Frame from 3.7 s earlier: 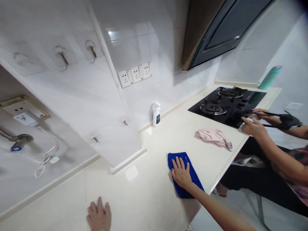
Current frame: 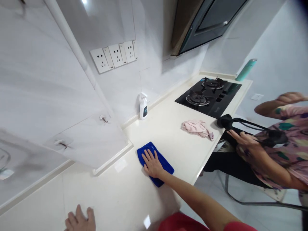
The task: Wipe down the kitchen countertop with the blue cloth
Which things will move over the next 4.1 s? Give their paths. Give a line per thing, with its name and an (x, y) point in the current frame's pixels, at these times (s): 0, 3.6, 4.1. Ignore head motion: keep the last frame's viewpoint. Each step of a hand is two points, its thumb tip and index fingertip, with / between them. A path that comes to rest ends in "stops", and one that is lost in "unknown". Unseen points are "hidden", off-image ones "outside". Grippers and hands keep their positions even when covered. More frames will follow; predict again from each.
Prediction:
blue cloth: (155, 164) (173, 174) (171, 173)
left hand: (88, 207)/(78, 207) (129, 172)/(125, 164) (128, 173)/(125, 165)
right hand: (144, 166)/(142, 154) (180, 151)/(178, 146) (169, 170)/(163, 159)

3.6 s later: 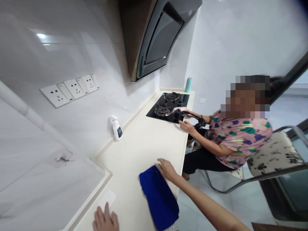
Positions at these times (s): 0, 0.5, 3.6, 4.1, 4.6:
blue cloth: (159, 196) (156, 196) (142, 187) (156, 199) (163, 201)
right hand: (159, 166)/(156, 162) (154, 193)/(146, 182) (134, 194)/(128, 179) (152, 199)/(147, 184) (158, 199)/(158, 184)

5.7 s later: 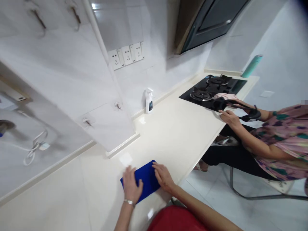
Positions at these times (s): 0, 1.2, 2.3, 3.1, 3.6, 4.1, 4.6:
blue cloth: (142, 182) (98, 169) (90, 159) (95, 179) (127, 194) (149, 203) outside
left hand: (139, 180)/(136, 169) (104, 168)/(98, 163) (102, 151)/(101, 146) (109, 170)/(106, 162) (139, 187)/(135, 176) (162, 200)/(159, 185) outside/(129, 217)
right hand: (156, 172)/(152, 166) (171, 174)/(163, 162) (170, 175)/(164, 165) (171, 174)/(164, 163) (171, 175)/(165, 165) stops

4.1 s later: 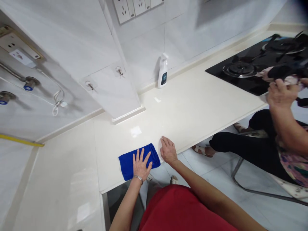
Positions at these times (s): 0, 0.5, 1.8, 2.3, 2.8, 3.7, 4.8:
blue cloth: (139, 162) (115, 179) (141, 155) (160, 141) (163, 134) (99, 159) (102, 137)
left hand: (150, 163)/(150, 152) (124, 176)/(123, 167) (152, 161)/(153, 150) (173, 147)/(173, 137) (176, 140)/(177, 130) (110, 150)/(106, 145) (112, 130)/(108, 126)
right hand: (163, 148)/(161, 139) (163, 148)/(160, 139) (180, 143)/(175, 138) (203, 161)/(199, 158) (186, 158)/(180, 154) (164, 145)/(160, 143) (163, 145)/(161, 144)

